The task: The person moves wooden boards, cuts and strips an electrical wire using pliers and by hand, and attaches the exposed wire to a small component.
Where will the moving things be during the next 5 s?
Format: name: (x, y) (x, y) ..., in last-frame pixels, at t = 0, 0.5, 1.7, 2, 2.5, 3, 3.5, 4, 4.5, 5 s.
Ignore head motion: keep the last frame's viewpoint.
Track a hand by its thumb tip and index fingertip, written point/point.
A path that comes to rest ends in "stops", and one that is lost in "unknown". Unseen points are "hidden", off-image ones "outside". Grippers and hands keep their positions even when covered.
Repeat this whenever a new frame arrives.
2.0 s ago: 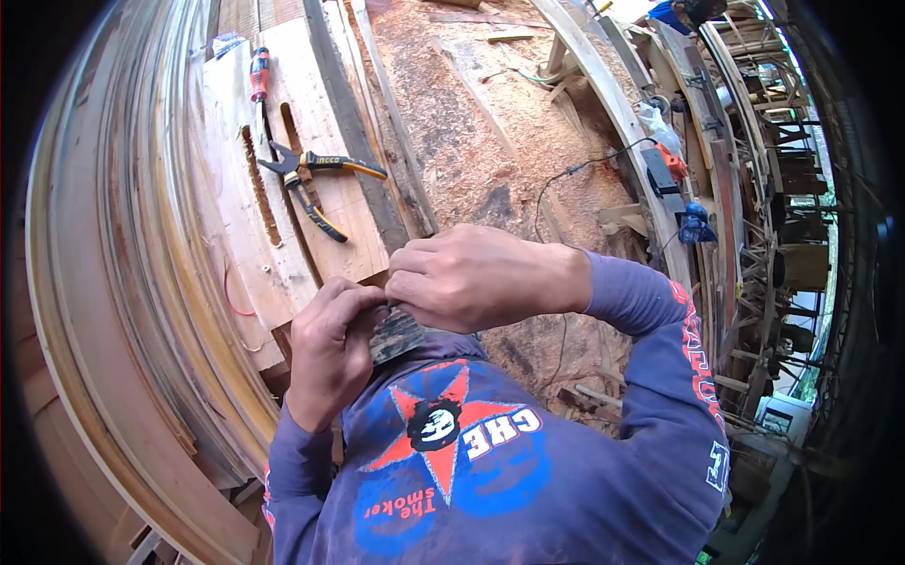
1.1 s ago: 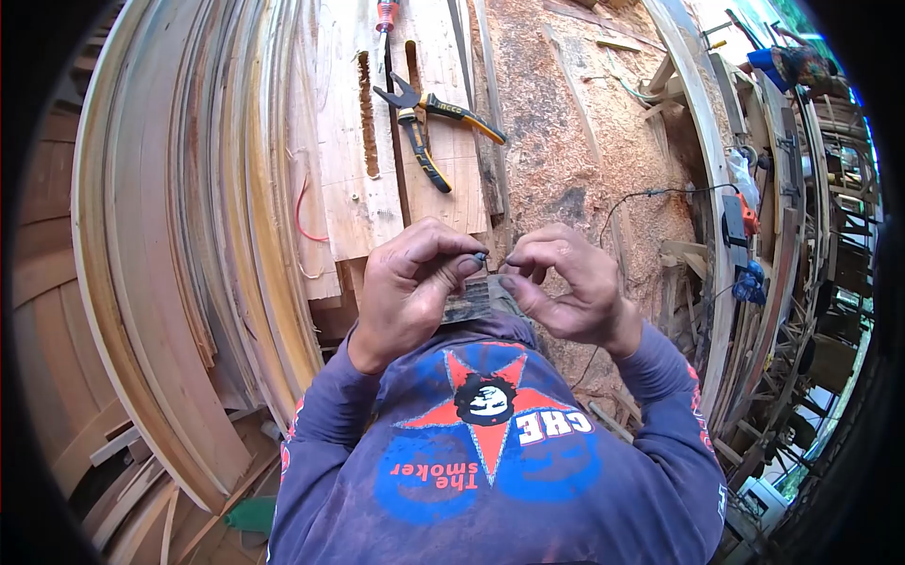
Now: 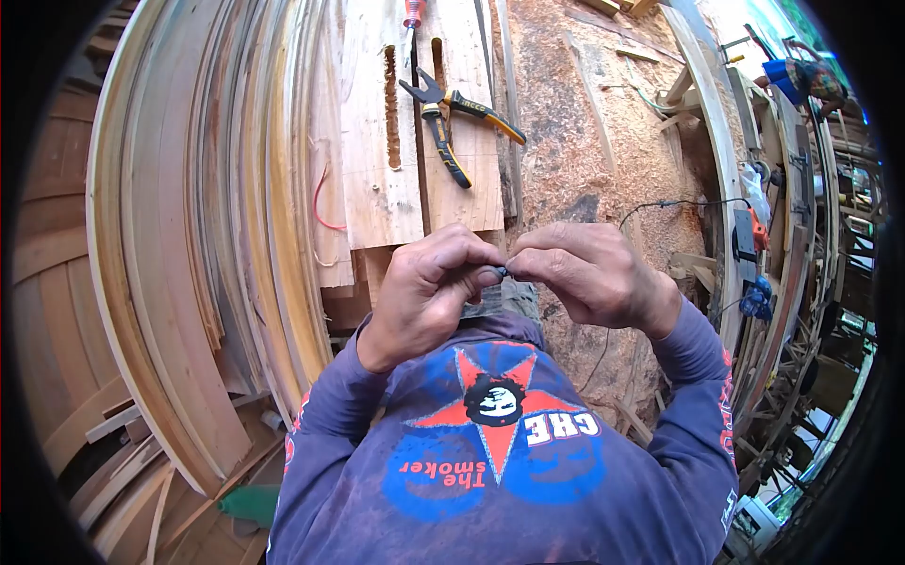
small dark component with thin copper wire: (502, 271) (501, 274) hidden hidden (666, 474) (656, 495) (672, 454) (677, 360) (693, 333) (613, 280)
left hand: (490, 274)/(499, 269) (485, 276)/(495, 269) (555, 317)/(590, 319) (624, 361)/(635, 363) (664, 468)/(664, 463) (655, 488)/(654, 485) (667, 447)/(672, 442) (663, 359)/(688, 352) (676, 339)/(698, 326) (603, 290)/(615, 269)
right hand: (540, 278)/(523, 263) (530, 283)/(517, 264) (609, 355)/(619, 351) (646, 398)/(660, 392) (658, 486)/(665, 484) (648, 507)/(651, 505) (667, 469)/(670, 465) (675, 369)/(677, 364) (700, 341)/(705, 332) (648, 299)/(653, 285)

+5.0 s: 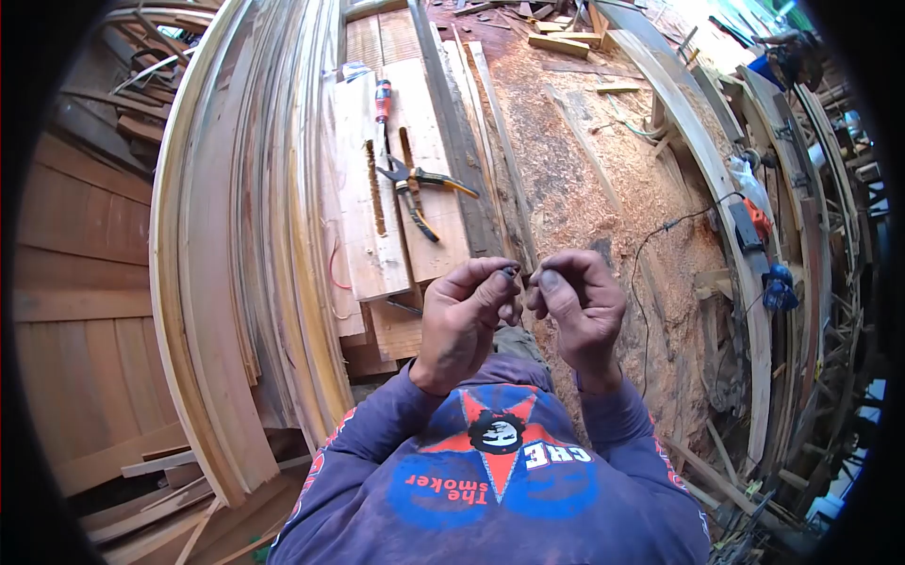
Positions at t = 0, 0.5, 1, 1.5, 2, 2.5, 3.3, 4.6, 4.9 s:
small dark component with thin copper wire: (509, 271) (437, 265) (435, 281) (440, 297) (445, 298) (439, 295) (454, 303) (463, 315) (467, 313)
left hand: (501, 280)/(511, 263) (422, 268)/(436, 255) (425, 285)/(435, 268) (434, 303)/(437, 284) (441, 306)/(438, 288) (433, 302)/(433, 287) (446, 305)/(447, 294) (451, 324)/(461, 311) (462, 329)/(467, 304)
right hand: (542, 279)/(543, 266) (456, 276)/(452, 259) (452, 290)/(452, 281) (454, 310)/(459, 303) (450, 311)/(458, 303) (457, 306)/(455, 290) (467, 303)/(464, 297) (476, 321)/(476, 315) (484, 318)/(484, 312)

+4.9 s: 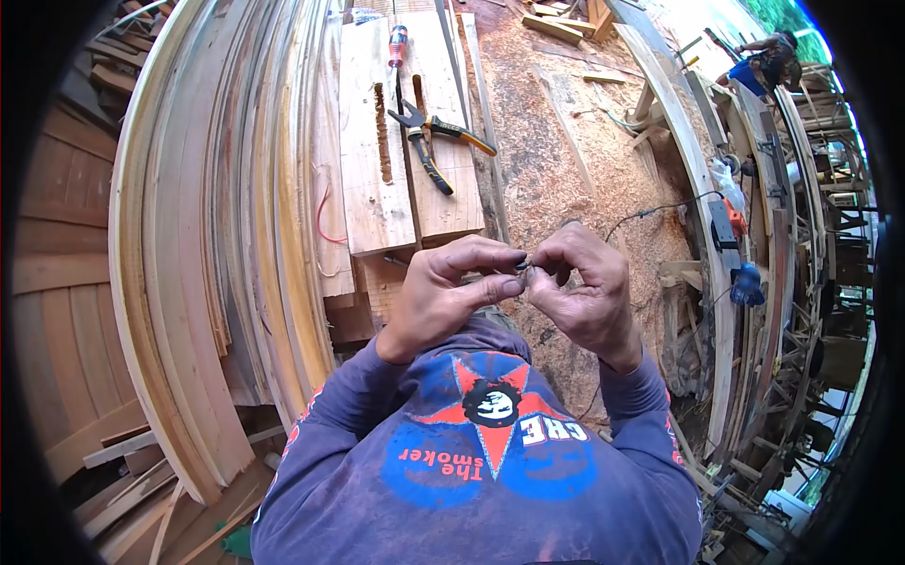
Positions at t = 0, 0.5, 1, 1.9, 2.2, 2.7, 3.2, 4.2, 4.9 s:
left hand: (514, 283)/(521, 257) (513, 272)/(519, 253) (517, 275)/(523, 261) (511, 279)/(513, 267) (516, 290)/(519, 273) (504, 280)/(496, 247) (506, 283)/(497, 253) (509, 280)/(497, 234) (503, 289)/(494, 271)
right hand: (538, 272)/(541, 265) (537, 276)/(540, 266) (543, 271)/(537, 275) (536, 280)/(542, 264) (536, 278)/(536, 271) (540, 278)/(543, 263) (543, 296)/(540, 274) (549, 264)/(547, 246) (532, 282)/(533, 269)

